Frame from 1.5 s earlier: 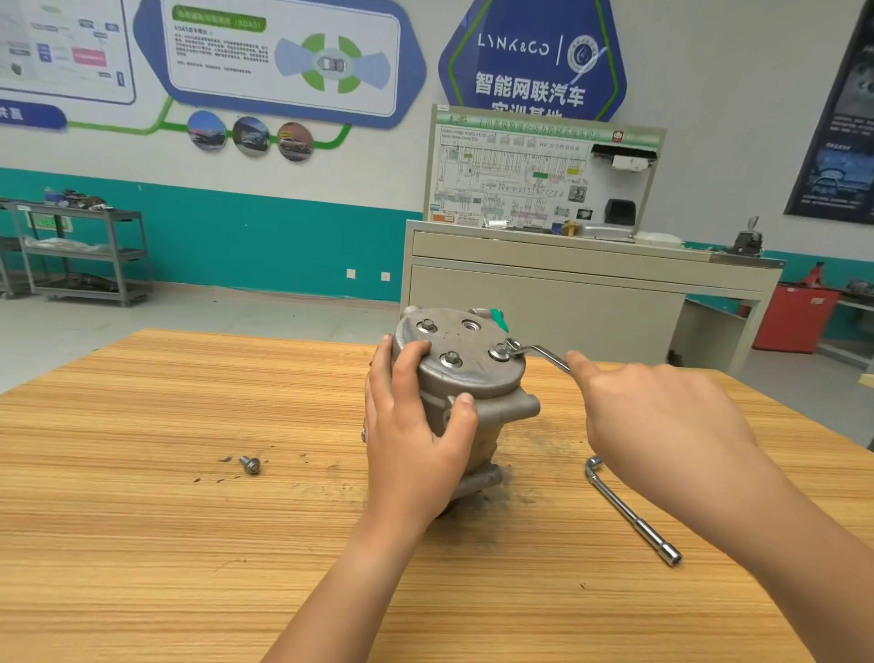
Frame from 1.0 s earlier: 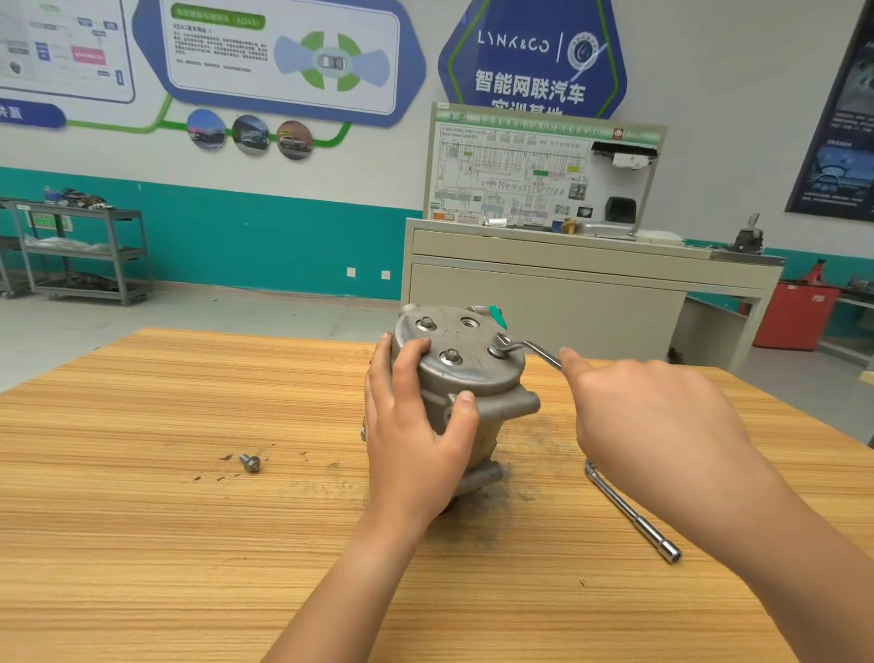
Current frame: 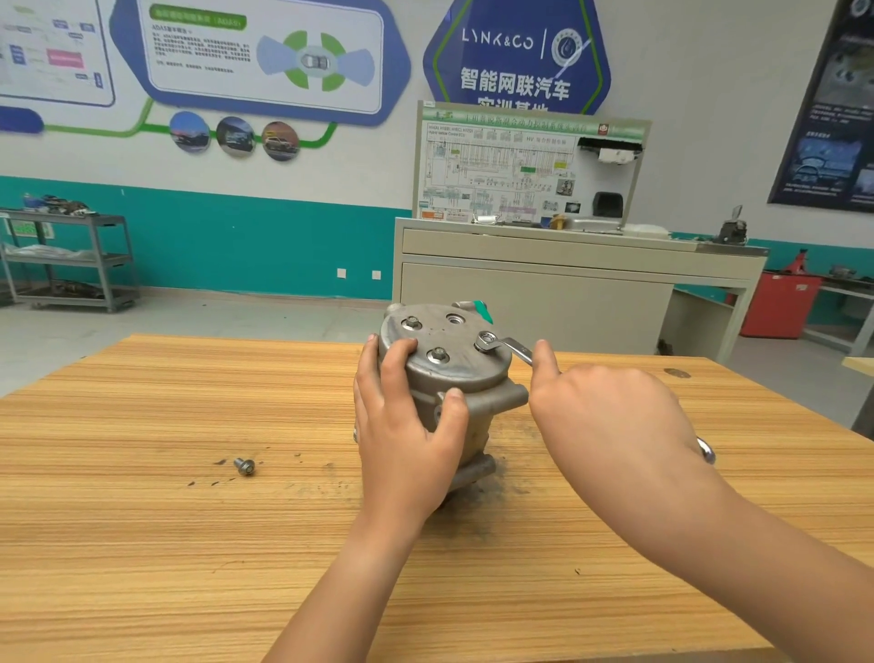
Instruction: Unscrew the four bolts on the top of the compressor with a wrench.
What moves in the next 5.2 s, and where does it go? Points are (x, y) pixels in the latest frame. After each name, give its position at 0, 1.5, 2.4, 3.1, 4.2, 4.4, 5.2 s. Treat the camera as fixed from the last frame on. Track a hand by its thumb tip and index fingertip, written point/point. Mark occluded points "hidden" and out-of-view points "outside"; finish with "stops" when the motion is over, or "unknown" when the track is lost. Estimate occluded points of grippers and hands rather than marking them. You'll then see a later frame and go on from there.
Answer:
silver double-ended ring wrench: (526, 355) (543, 352) (525, 268) (544, 366) (467, 291) (505, 252) (535, 349)
left hand: (457, 393)/(417, 337) (463, 394)/(427, 335) (434, 395)/(419, 345) (442, 395)/(419, 343) (448, 385)/(432, 336) (444, 387)/(427, 339) (462, 389)/(424, 338)
right hand: (572, 387)/(526, 305) (590, 365)/(545, 313) (523, 264)/(521, 244) (555, 378)/(531, 325) (463, 288)/(450, 269) (502, 237)/(503, 218) (592, 382)/(531, 303)

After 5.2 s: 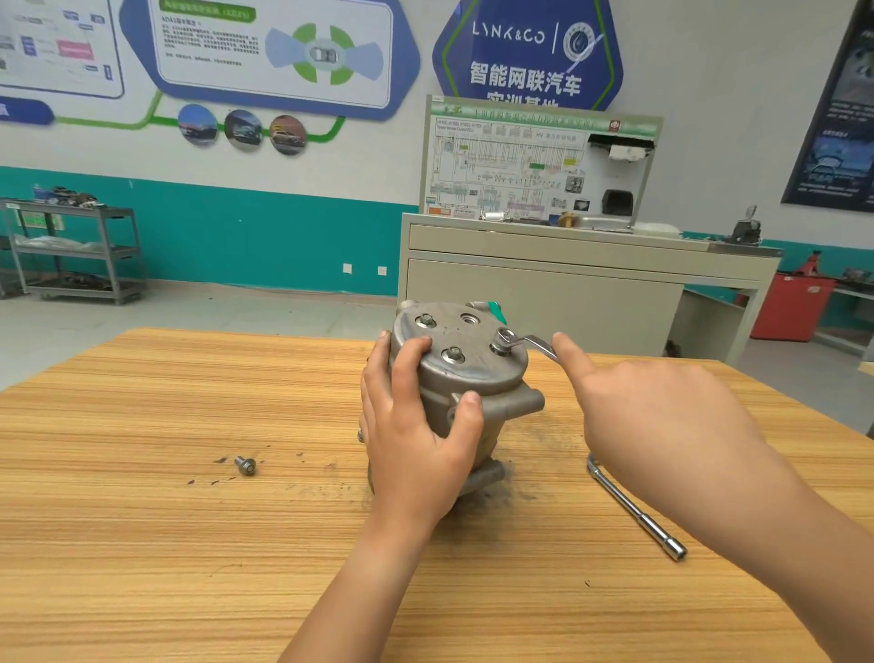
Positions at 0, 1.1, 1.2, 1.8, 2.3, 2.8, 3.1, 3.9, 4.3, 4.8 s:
silver double-ended ring wrench: (549, 351) (567, 348) (568, 333) (566, 254) (527, 338) (528, 345) (563, 353) (601, 267) (571, 368) (542, 355)
left hand: (472, 392)/(432, 338) (465, 393)/(435, 338) (463, 394)/(440, 339) (457, 397)/(432, 344) (467, 395)/(426, 339) (477, 393)/(435, 340) (473, 398)/(429, 341) (453, 396)/(427, 341) (448, 399)/(423, 345) (465, 394)/(428, 335)
right hand: (609, 387)/(546, 303) (586, 360)/(579, 340) (575, 340)/(572, 321) (559, 285)/(552, 238) (574, 363)/(520, 291) (578, 374)/(531, 291) (588, 383)/(581, 346) (590, 294)/(585, 251) (583, 369)/(544, 322) (600, 388)/(540, 303)

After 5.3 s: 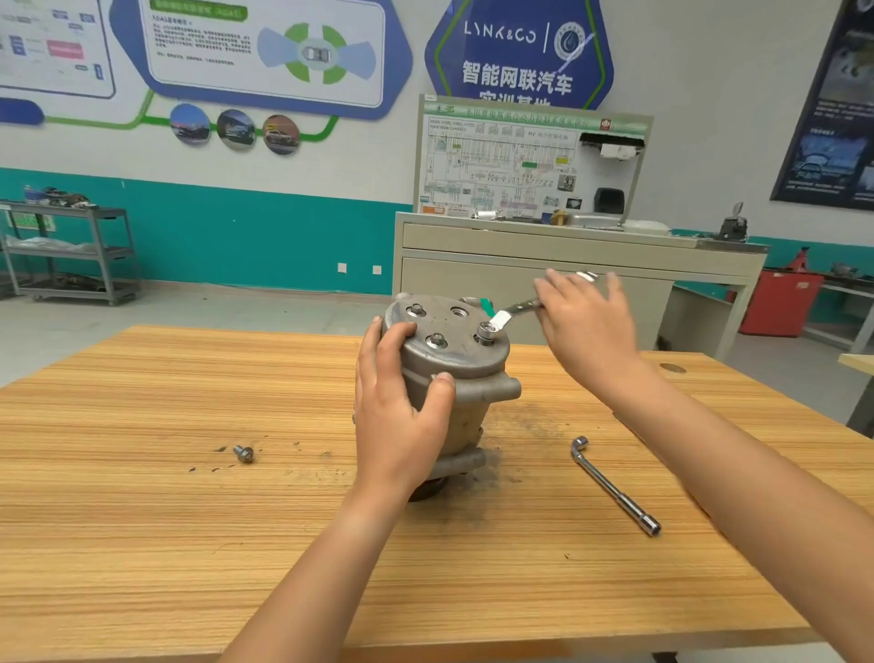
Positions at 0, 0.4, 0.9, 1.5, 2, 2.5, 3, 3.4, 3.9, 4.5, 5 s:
silver double-ended ring wrench: (534, 303) (582, 219) (544, 342) (518, 335) (508, 298) (573, 248) (518, 332) (515, 343) (524, 338) (506, 294) (560, 221)
right hand: (540, 301)/(539, 273) (560, 231)/(558, 221) (568, 356)/(533, 298) (568, 361)/(520, 288) (522, 299)/(515, 276) (560, 263)/(558, 248) (555, 349)/(514, 292) (543, 354)/(514, 325) (563, 345)/(527, 309) (516, 296)/(508, 275) (540, 241)/(538, 234)

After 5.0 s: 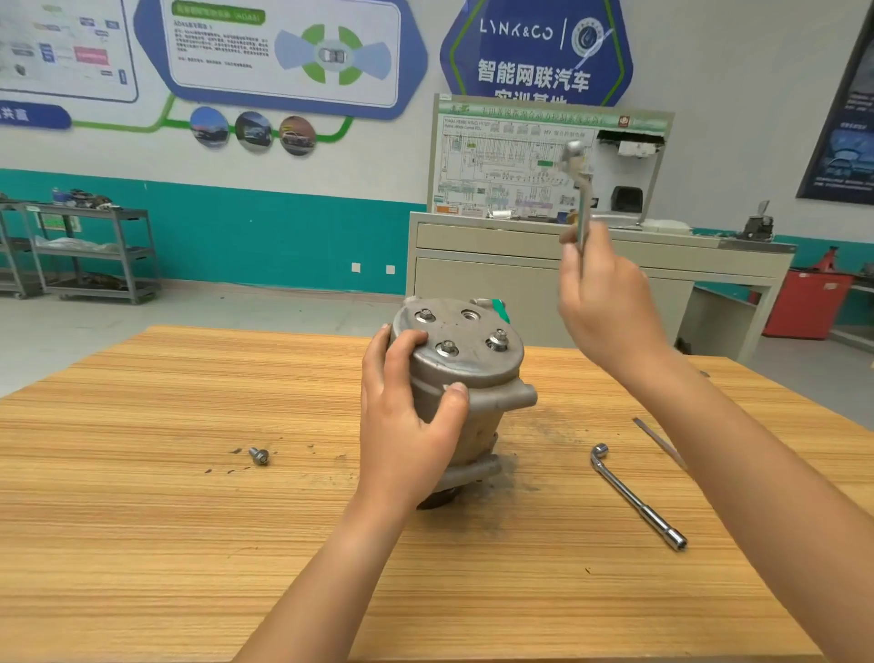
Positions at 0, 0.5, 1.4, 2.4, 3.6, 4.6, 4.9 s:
silver double-ended ring wrench: (583, 223) (550, 340) (512, 267) (532, 339) (583, 287) (532, 336) (545, 342)
left hand: (464, 391)/(443, 338) (474, 390)/(435, 333) (451, 387)/(439, 337) (464, 383)/(436, 329) (434, 382)/(433, 329) (458, 382)/(442, 328) (459, 380)/(443, 326)
right hand: (562, 243)/(560, 236) (602, 363)/(568, 328) (508, 251)/(504, 235) (571, 374)/(539, 305) (580, 303)/(570, 273) (558, 360)/(546, 292) (612, 378)/(559, 299)

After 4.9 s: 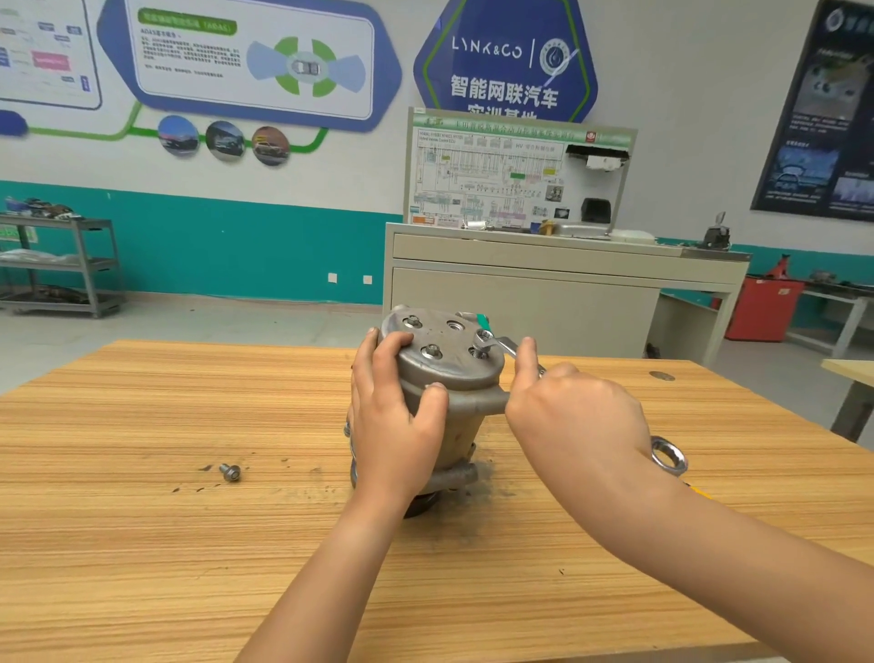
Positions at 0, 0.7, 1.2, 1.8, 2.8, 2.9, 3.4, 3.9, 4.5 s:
silver double-ended ring wrench: (513, 349) (524, 356) (462, 296) (541, 359) (541, 348) (534, 328) (571, 232) (518, 341) (515, 334)
right hand: (577, 382)/(527, 307) (539, 397)/(550, 359) (454, 296)/(449, 280) (539, 361)/(515, 324) (559, 354)/(552, 335) (549, 332)/(543, 312) (556, 245)/(559, 252) (564, 359)/(520, 306) (565, 349)/(532, 321)

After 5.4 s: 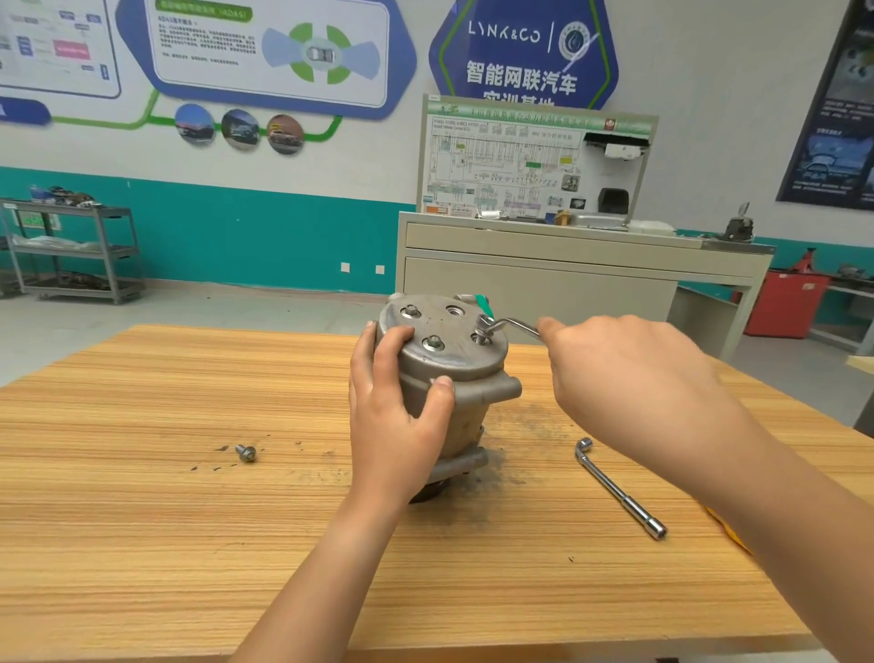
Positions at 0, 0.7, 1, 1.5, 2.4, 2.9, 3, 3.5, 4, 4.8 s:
silver double-ended ring wrench: (533, 329) (524, 300) (493, 275) (547, 333) (537, 312) (534, 245) (569, 240) (549, 363) (532, 391) (540, 399)
short silver bolt: (482, 334) (493, 333) (489, 333) (489, 333) (485, 333) (484, 335) (484, 335) (484, 335) (479, 335) (217, 404)
left hand: (445, 381)/(424, 326) (443, 367)/(427, 311) (437, 372)/(429, 319) (446, 376)/(428, 322) (441, 381)/(430, 330) (425, 374)/(424, 323) (426, 375)/(424, 324) (431, 375)/(425, 319) (481, 325)/(487, 302) (223, 411)/(226, 403)
right hand: (571, 341)/(542, 327) (538, 312)/(536, 282) (496, 260)/(490, 247) (584, 354)/(548, 308) (552, 319)/(547, 298) (525, 247)/(523, 254) (555, 249)/(544, 248) (516, 354)/(521, 358) (491, 372)/(494, 415) (505, 371)/(500, 365)

